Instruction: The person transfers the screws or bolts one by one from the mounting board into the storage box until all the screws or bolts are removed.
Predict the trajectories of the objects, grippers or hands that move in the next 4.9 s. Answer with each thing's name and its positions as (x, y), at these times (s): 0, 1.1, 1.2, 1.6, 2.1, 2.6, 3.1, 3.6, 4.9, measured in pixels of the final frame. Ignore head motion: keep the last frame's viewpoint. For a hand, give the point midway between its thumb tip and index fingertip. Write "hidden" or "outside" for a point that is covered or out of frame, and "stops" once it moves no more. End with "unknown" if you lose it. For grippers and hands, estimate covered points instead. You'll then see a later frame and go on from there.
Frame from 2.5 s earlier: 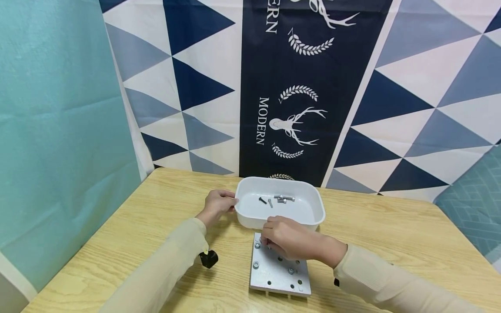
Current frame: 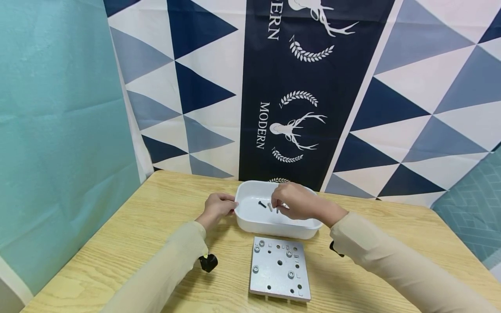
silver bolt: (277, 210) (280, 201) (280, 200) (281, 200) (283, 199) (279, 214) stops
right hand: (285, 209) (288, 200) (288, 200) (290, 198) (292, 194) (293, 197) (284, 215) (275, 232) (268, 245)

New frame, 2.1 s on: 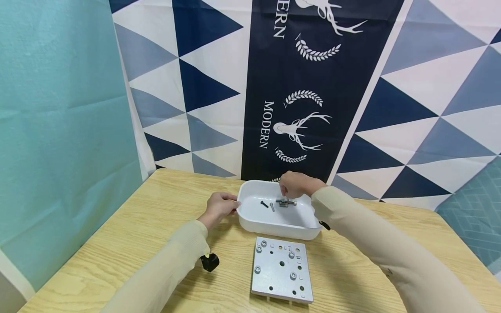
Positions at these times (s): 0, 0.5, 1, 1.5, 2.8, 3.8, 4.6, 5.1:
silver bolt: (286, 199) (282, 215) stops
silver bolt: (264, 244) (264, 244) (264, 244) (264, 244) (264, 242) (269, 237) (283, 235) (290, 232)
right hand: (295, 195) (296, 198) (287, 216) (278, 233) (271, 246) (275, 242) (290, 237) (298, 230)

